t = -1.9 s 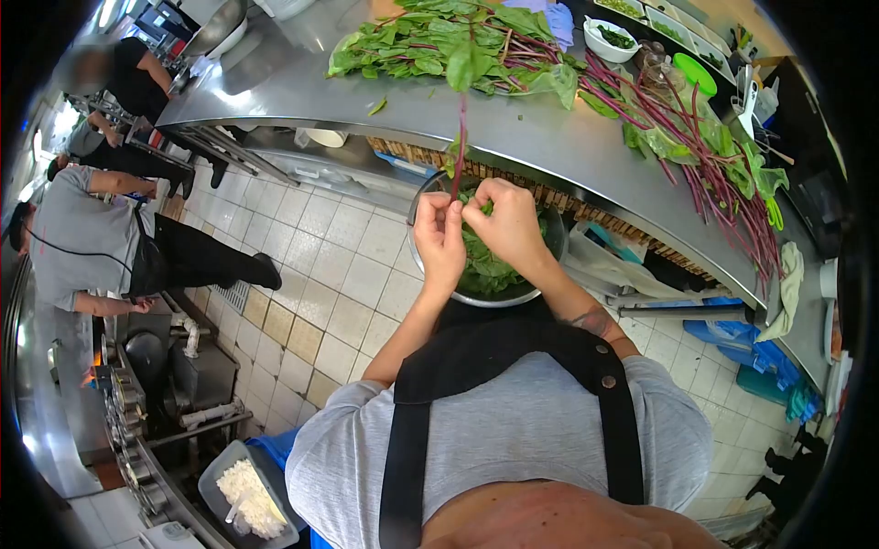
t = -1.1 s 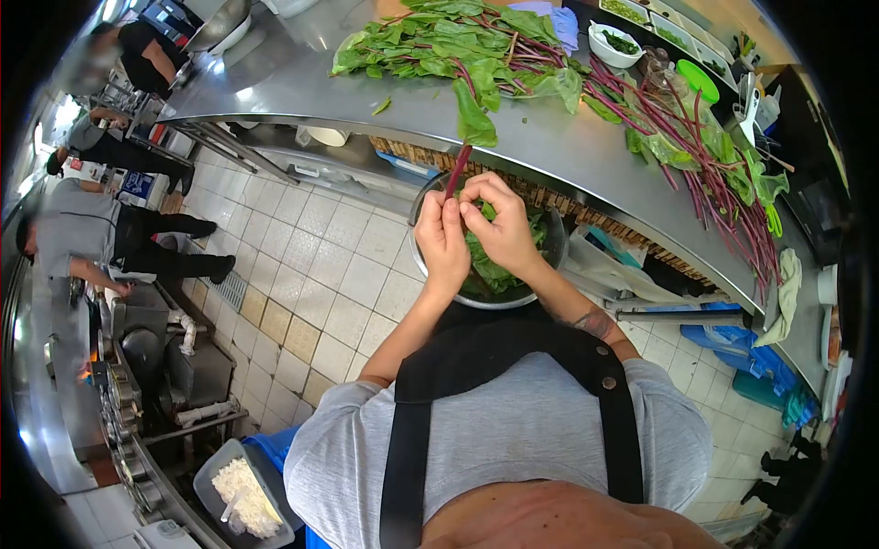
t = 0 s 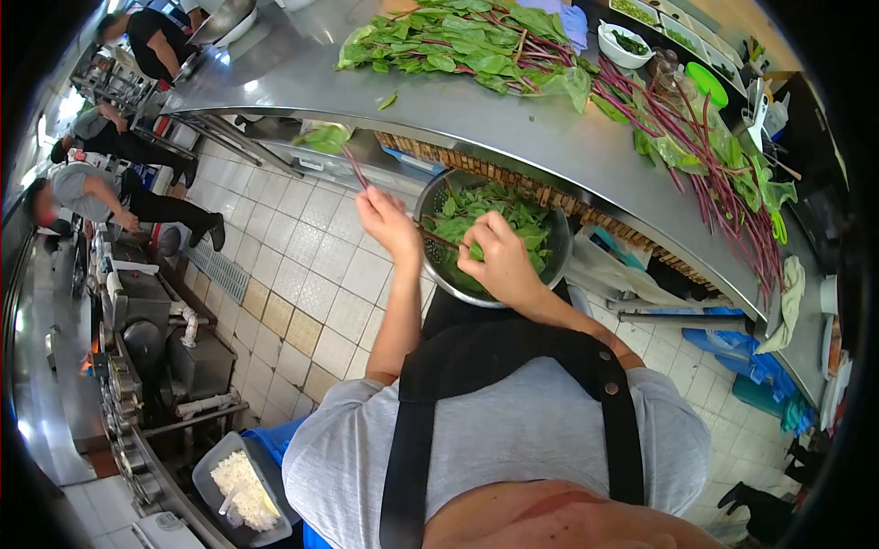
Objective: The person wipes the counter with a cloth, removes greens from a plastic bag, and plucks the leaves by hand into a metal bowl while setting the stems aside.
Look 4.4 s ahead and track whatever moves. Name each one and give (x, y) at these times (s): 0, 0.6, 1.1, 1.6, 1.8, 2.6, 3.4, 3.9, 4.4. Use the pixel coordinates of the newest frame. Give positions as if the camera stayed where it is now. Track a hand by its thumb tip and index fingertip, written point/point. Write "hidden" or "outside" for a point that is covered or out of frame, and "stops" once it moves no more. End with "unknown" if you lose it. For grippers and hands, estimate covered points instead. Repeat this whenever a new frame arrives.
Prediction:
red-stemmed leafy spinach stalk: (385, 206) (452, 167) (448, 194) (434, 181) (417, 162) (421, 244) (361, 132) (704, 111) hidden
left hand: (376, 186)/(391, 194) (458, 208)/(476, 221) (444, 186)/(454, 195) (422, 178)/(432, 202) (409, 172)/(421, 195) (466, 235)/(462, 231) (359, 165)/(369, 145) (721, 138)/(741, 122) (568, 44)/(537, 32)
right hand: (464, 246)/(471, 237) (462, 172)/(452, 169) (460, 212)/(460, 196) (461, 251)/(459, 240) (485, 228)/(477, 218) (495, 235)/(495, 226) (517, 251)/(509, 243) (492, 274)/(481, 238) (494, 280)/(483, 251)

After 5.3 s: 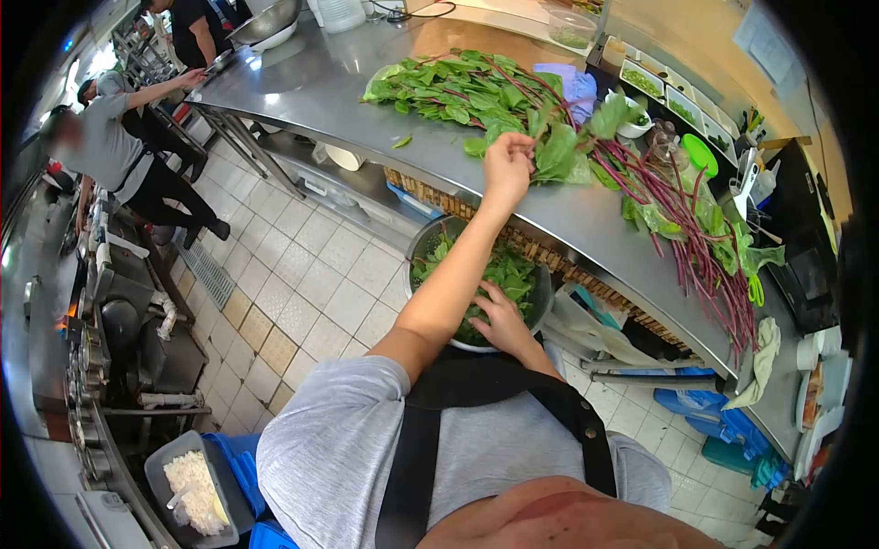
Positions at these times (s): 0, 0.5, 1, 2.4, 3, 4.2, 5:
red-stemmed leafy spinach stalk: (533, 135) (476, 97) (484, 135) (449, 198) (474, 208) (488, 152) (652, 238)
red-stemmed leafy spinach stalk: (599, 129) (599, 129) (599, 129) (599, 129) (599, 129) (599, 129) (569, 142)
left hand: (524, 146)/(528, 136) (492, 114)/(494, 104) (483, 165)/(496, 159) (443, 183)/(458, 193) (477, 217)/(479, 209) (492, 173)/(497, 158) (558, 146)/(556, 136)
right hand: (472, 322)/(467, 298) (524, 236)/(524, 220) (482, 201)/(502, 158) (495, 237)/(500, 222) (482, 230)/(483, 221) (477, 313)/(466, 257) (471, 337)/(458, 297)

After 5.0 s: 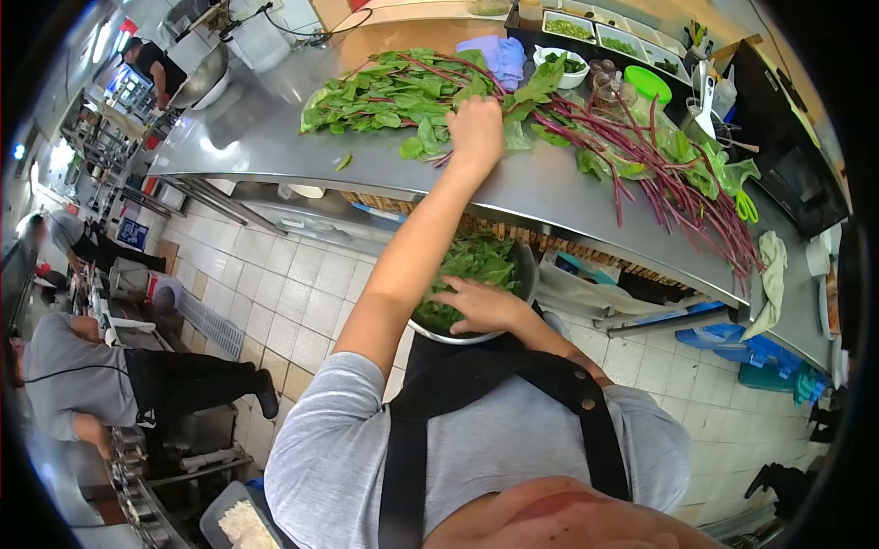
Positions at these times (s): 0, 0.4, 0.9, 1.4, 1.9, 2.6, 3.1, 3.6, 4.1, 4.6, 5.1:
red-stemmed leafy spinach stalk: (500, 113) (394, 72) (354, 160) (383, 176) (370, 172) (354, 171) (409, 182) (388, 175) (403, 179) (438, 186) (429, 194)
left hand: (492, 120)/(488, 110) (395, 66)/(399, 58) (339, 170)/(350, 154) (368, 183)/(377, 170) (351, 168)/(353, 160) (337, 172)/(342, 168) (394, 194)/(400, 193) (381, 199)/(392, 197) (393, 213)/(405, 230) (418, 220)/(423, 232) (415, 230)/(423, 244)
right hand: (458, 332)/(436, 296) (467, 279)/(457, 249) (445, 201)/(442, 195) (411, 195)/(406, 187) (442, 250)/(445, 240) (408, 270)/(409, 267) (420, 208)/(401, 189) (421, 248)/(425, 247) (419, 215)/(415, 193) (430, 224)/(435, 217) (429, 208)/(434, 187)

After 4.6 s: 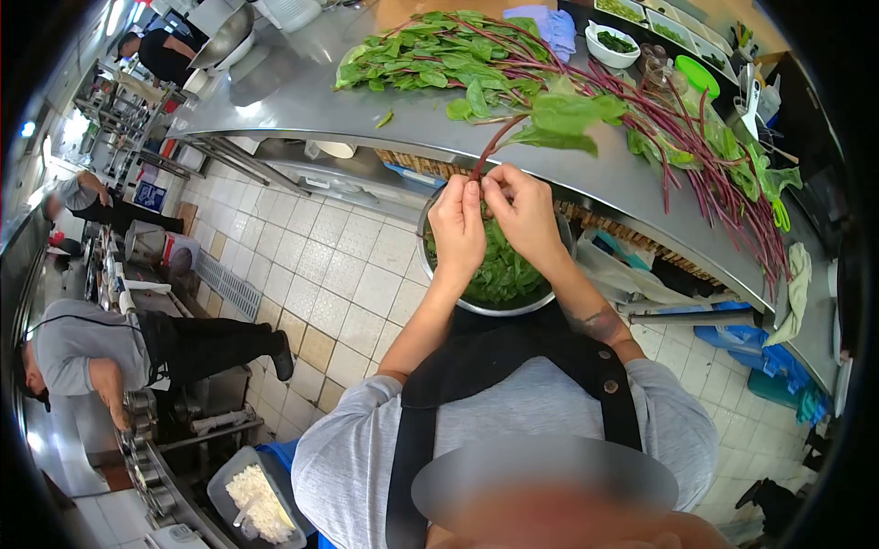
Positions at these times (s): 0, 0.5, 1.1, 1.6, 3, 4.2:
red-stemmed leafy spinach stalk: (488, 151) (478, 158) (484, 173) (483, 177) (378, 187) (640, 100)
left hand: (471, 183)/(474, 196) (467, 194)/(473, 209) (467, 195)/(472, 210) (474, 188)/(472, 186) (380, 192)/(394, 195) (514, 67)/(515, 68)
right hand: (483, 188)/(487, 182) (485, 172)/(492, 149) (486, 181)/(490, 170) (490, 188)/(493, 189) (481, 206)/(484, 182) (632, 132)/(636, 109)

